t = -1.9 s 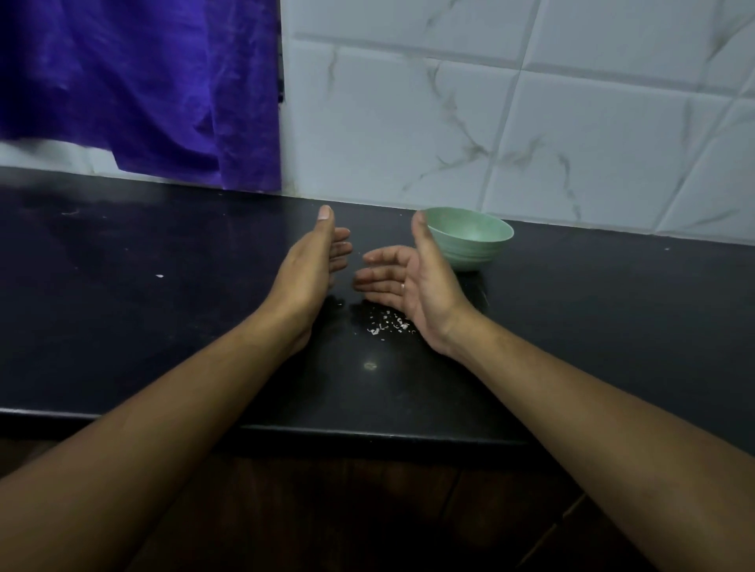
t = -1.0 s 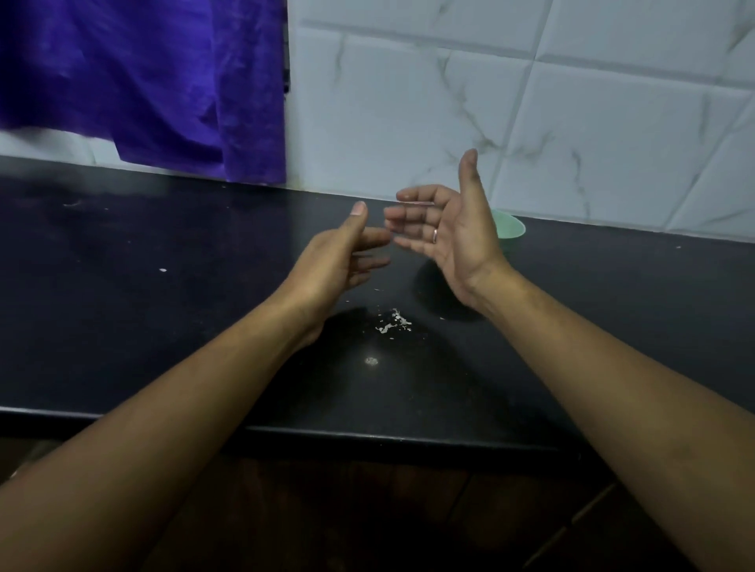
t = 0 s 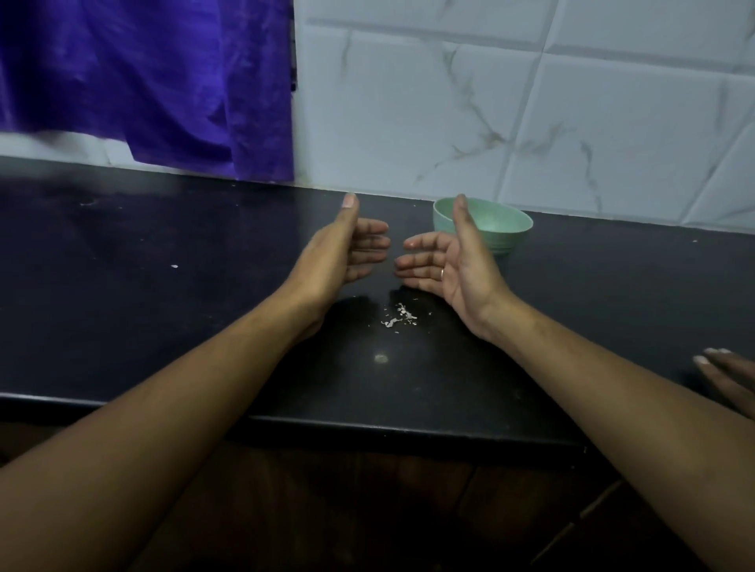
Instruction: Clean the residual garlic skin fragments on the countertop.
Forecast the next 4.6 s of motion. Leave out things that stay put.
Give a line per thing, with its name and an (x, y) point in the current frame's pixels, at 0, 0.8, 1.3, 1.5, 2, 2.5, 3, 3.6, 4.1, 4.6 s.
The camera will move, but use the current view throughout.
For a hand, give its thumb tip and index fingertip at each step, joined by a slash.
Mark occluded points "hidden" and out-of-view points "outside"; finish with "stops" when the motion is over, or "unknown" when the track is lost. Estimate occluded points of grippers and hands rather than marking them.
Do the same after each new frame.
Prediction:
left hand: (348, 195)/(388, 229) (347, 190)/(379, 221) (366, 201)/(405, 232) (348, 193)/(383, 230) (391, 219)/(412, 240) (375, 218)/(395, 245) (358, 220)/(381, 230) (412, 316)/(404, 312) (384, 277)/(387, 276) (388, 281)/(381, 284)
right hand: (460, 199)/(404, 250) (426, 201)/(380, 264) (492, 196)/(426, 247) (433, 204)/(377, 270) (490, 202)/(430, 247) (492, 192)/(426, 241) (434, 206)/(383, 273) (480, 202)/(426, 247) (401, 311)/(410, 309) (400, 298)/(410, 295)

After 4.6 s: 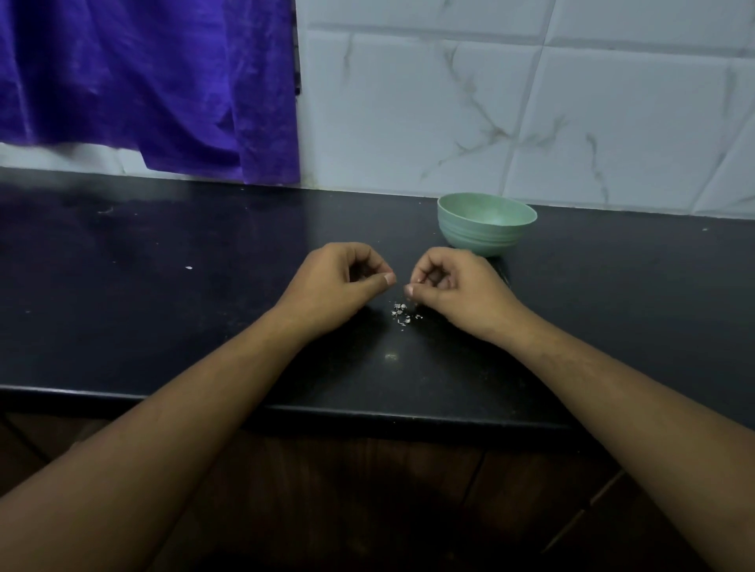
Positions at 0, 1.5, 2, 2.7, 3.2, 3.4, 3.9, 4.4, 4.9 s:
white garlic skin fragments: (405, 314) (398, 310) (403, 306) (410, 310) (424, 271) (395, 249) (381, 264) (384, 272) (382, 274)
left hand: (394, 276)/(388, 279) (384, 267)/(390, 268) (379, 263)/(387, 264) (378, 262)/(386, 263) (369, 225)/(404, 243) (361, 229)/(414, 246) (347, 229)/(402, 243) stops
right hand: (406, 292)/(416, 289) (393, 317)/(413, 297) (424, 292)/(399, 286) (420, 306)/(398, 311) (433, 268)/(423, 267) (406, 241)/(391, 241) (385, 244)/(379, 246) (383, 244)/(373, 247) (391, 229)/(373, 229)

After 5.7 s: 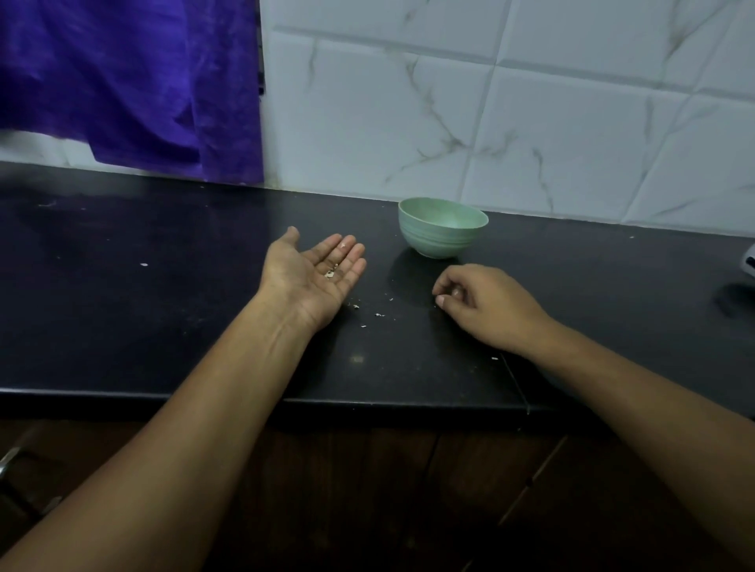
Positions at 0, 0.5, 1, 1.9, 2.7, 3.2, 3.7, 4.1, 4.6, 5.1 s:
white garlic skin fragments: (332, 272) (321, 269) (321, 271) (293, 266) (293, 265) (295, 265) (300, 266) stops
left hand: (296, 228)/(349, 239) (284, 225)/(338, 236) (286, 225)/(338, 237) (255, 224)/(306, 228) (253, 222)/(304, 225) (256, 221)/(307, 225) (260, 223)/(315, 227) stops
right hand: (438, 298)/(437, 298) (437, 293)/(441, 299) (384, 292)/(391, 292) (385, 210)/(343, 244) (380, 263)/(383, 266) (380, 291)/(365, 290) (425, 289)/(397, 291) (409, 300)/(377, 307) (418, 301)/(390, 306) (396, 315)/(394, 305)

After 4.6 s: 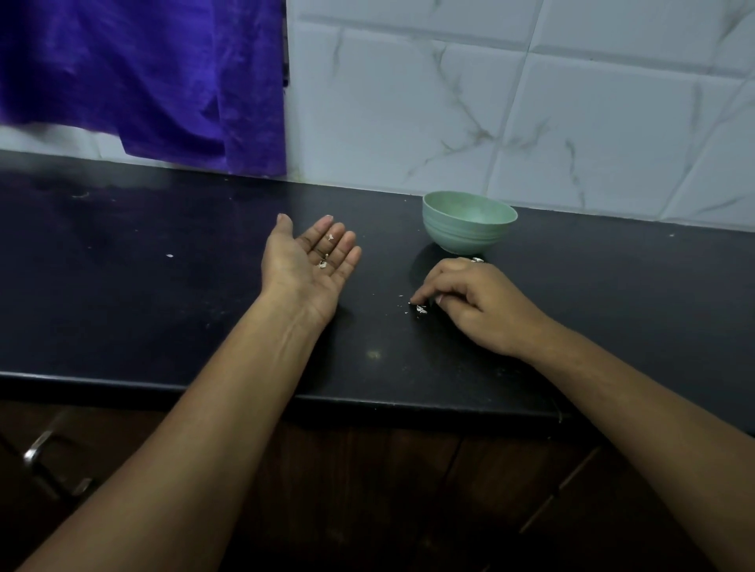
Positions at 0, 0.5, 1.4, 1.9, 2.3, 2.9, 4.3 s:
white garlic skin fragments: (323, 262) (324, 263) (355, 275) (353, 269) (353, 270) (357, 271) (346, 271)
left hand: (285, 216)/(338, 221) (288, 216)/(341, 221) (317, 223)/(378, 244) (314, 219)/(378, 240) (317, 217)/(378, 235) (318, 225)/(384, 241) (311, 223)/(369, 238)
right hand: (443, 299)/(414, 303) (420, 312)/(417, 302) (387, 236)/(384, 241) (360, 245)/(359, 243) (363, 237)/(349, 240) (374, 247)/(382, 233) (437, 314)/(432, 311)

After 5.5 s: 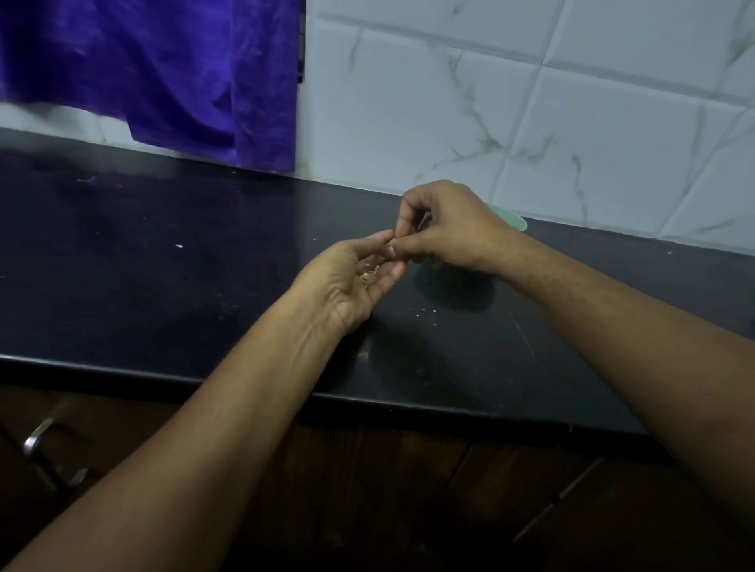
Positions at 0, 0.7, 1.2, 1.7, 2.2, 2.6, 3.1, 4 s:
white garlic skin fragments: (368, 275) (356, 270) (355, 273) (358, 275) (358, 276) (365, 282) (466, 316) outside
left hand: (390, 243)/(400, 241) (377, 237)/(379, 229) (360, 257)/(379, 237) (362, 251)/(381, 238) (360, 245)/(382, 235) (351, 233)/(389, 245) (435, 258)/(493, 273) outside
right hand: (388, 253)/(405, 241) (428, 256)/(408, 253) (464, 313)/(434, 311) (443, 302)/(423, 297) (433, 319)/(409, 309) (469, 319)/(450, 323) (464, 299)/(463, 293) outside

